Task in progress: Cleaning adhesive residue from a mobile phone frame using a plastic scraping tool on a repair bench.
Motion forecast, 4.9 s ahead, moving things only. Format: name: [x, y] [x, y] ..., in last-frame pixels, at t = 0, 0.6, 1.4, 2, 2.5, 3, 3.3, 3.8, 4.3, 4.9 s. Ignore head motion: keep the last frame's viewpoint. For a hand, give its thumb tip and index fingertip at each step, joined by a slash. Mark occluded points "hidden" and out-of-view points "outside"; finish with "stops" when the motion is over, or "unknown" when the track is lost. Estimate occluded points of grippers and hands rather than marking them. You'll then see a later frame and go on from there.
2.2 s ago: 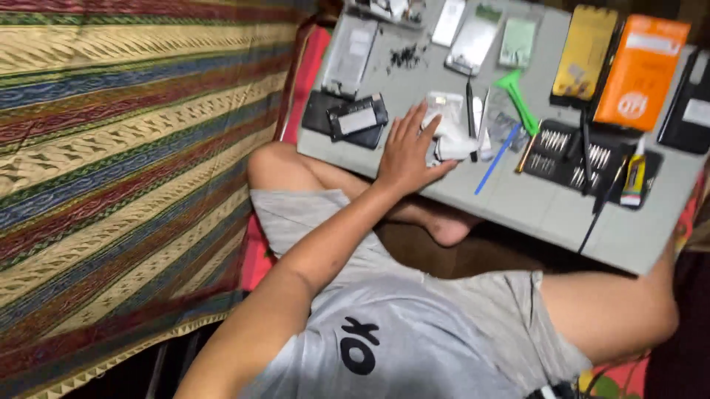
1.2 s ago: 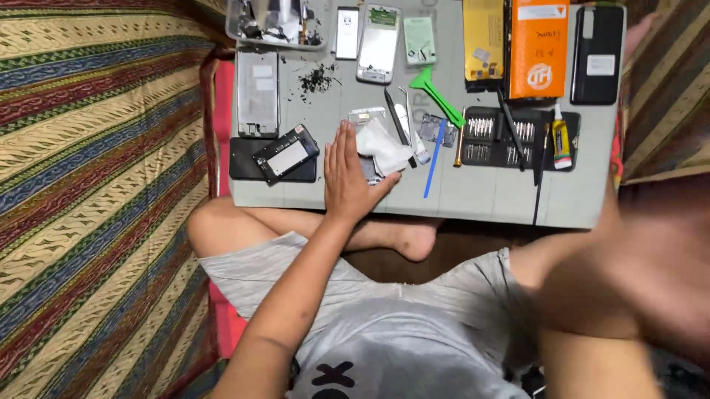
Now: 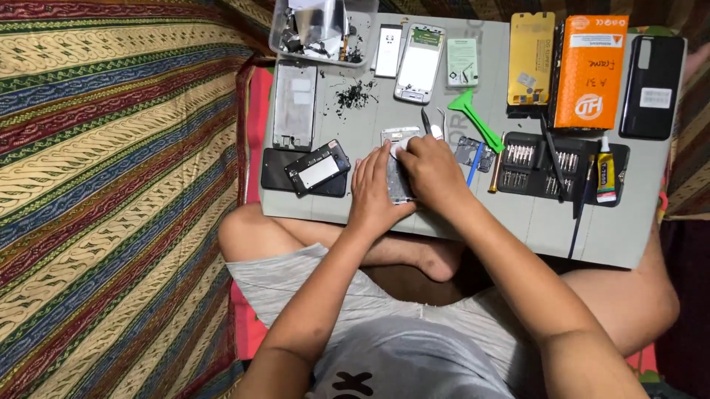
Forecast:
silver phone frame: [401, 164] [404, 164] [415, 164] [417, 157] [415, 157] [416, 157] [414, 157] stops
white tissue: [401, 146] [405, 157] [483, 126] [462, 130] [460, 130] [460, 129] [459, 129] [473, 123] [462, 114] [461, 135]
metal tweezers: [443, 124] [443, 124] [443, 124] [443, 124] [443, 124] [443, 124] [443, 124] [443, 124] [447, 133] [411, 164]
left hand: [410, 205]/[387, 142] [413, 203]/[389, 142] [420, 204]/[391, 141] [418, 197]/[392, 143] [418, 195]/[391, 144] [418, 195]/[392, 144] [418, 195]/[392, 144] [419, 194]/[394, 144] [422, 195]/[387, 141] [416, 197]/[388, 144]
right hand: [405, 161]/[399, 158] [407, 178]/[402, 169] [471, 144]/[461, 132] [458, 144]/[454, 138] [459, 146]/[455, 140] [458, 146]/[454, 139] [458, 145]/[457, 136] [444, 146]/[452, 139] [470, 130]/[468, 125] [420, 175]/[418, 165]

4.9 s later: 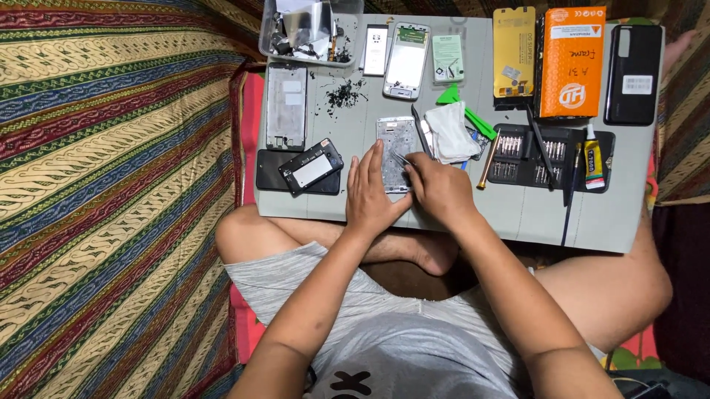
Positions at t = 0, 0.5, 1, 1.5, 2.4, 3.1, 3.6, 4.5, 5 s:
metal tweezers: [404, 161] [399, 159] [395, 161] [399, 155] [426, 161] [411, 159] stops
left hand: [409, 193]/[380, 141] [414, 193]/[380, 140] [411, 194]/[380, 140] [413, 195]/[381, 140] [416, 189]/[388, 144] [411, 191]/[398, 154] stops

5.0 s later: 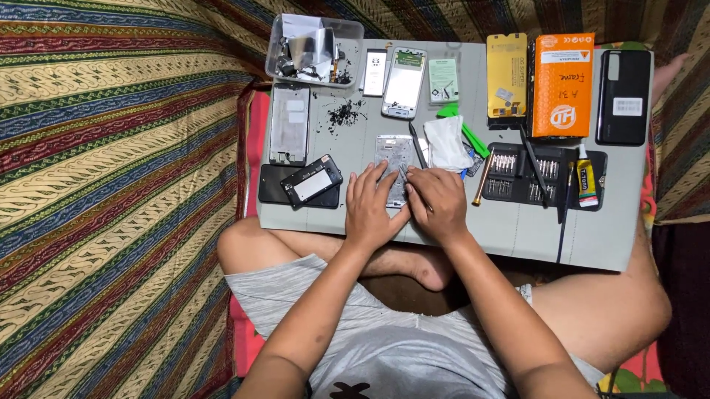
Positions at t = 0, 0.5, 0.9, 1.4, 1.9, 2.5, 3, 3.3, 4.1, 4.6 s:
right hand: [405, 183]/[405, 174] [404, 183]/[404, 174] [405, 183]/[404, 174] [405, 183]/[405, 174] [404, 182]/[404, 173] [404, 182]/[404, 174] [405, 183]/[405, 175] [405, 183]/[405, 175] [432, 179]/[425, 165] [425, 170]/[432, 170]

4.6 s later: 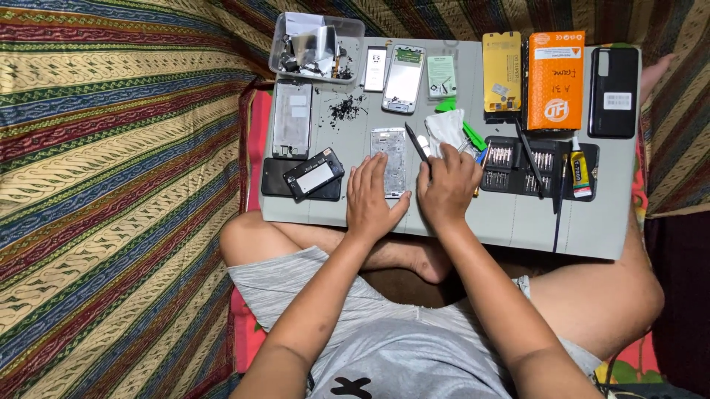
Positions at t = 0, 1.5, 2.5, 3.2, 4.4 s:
green plastic scraper: [464, 123] [464, 121] [512, 103] [429, 165] [402, 160]
black pointed spudger: [418, 146] [412, 184] [439, 177] hidden [465, 175]
blue plastic pry stick: [460, 162] [460, 162] [451, 186] hidden [482, 190]
left hand: [408, 192]/[386, 155] [402, 201]/[406, 199] [443, 216]/[451, 206] [413, 189]/[397, 159] [390, 200]/[403, 129]
right hand: [423, 160]/[430, 159] [474, 139]/[481, 131] [519, 132]/[529, 124] [451, 179]/[453, 169] [412, 185]/[408, 165]

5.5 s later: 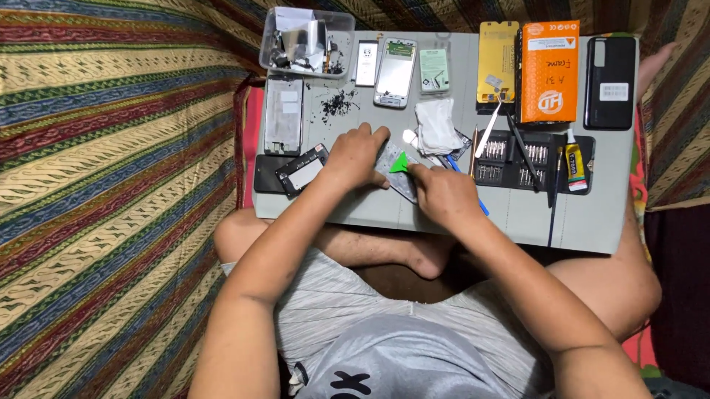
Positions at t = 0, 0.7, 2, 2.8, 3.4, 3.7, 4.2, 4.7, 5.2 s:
green plastic scraper: [403, 165] [388, 170] [403, 170] [408, 175] [415, 177] [403, 173] [419, 177] [391, 166] [424, 180]
left hand: [380, 186]/[384, 137] [371, 192]/[376, 152] stops
right hand: [419, 184]/[412, 172] [408, 178]/[399, 172] [417, 177]/[414, 172] [425, 183]/[420, 176] [433, 186]/[425, 179] [421, 184]/[414, 179] [434, 185]/[431, 179] [408, 176]/[403, 171] [440, 189]/[435, 185]

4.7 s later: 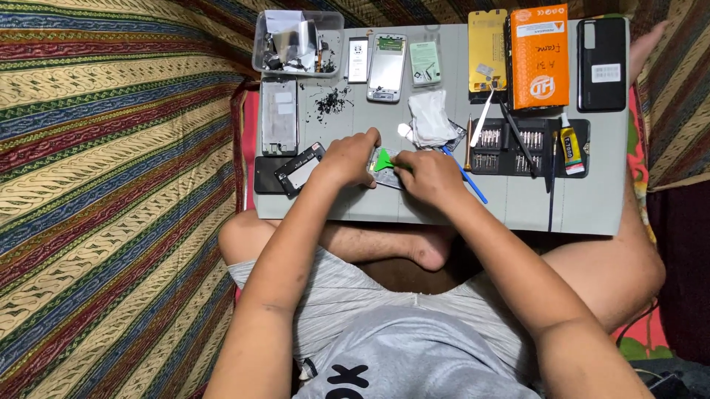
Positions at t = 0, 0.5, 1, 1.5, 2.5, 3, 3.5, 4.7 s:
green plastic scraper: [386, 162] [419, 174] [389, 165] [406, 170] [399, 167] [407, 168] [405, 168] [382, 161]
right hand: [403, 172]/[399, 166] [436, 183]/[431, 179] [407, 175]/[402, 169] [423, 179]/[418, 175] [414, 176]/[411, 171] [422, 175]/[419, 171] [421, 175]/[417, 169] [398, 168]/[393, 163]

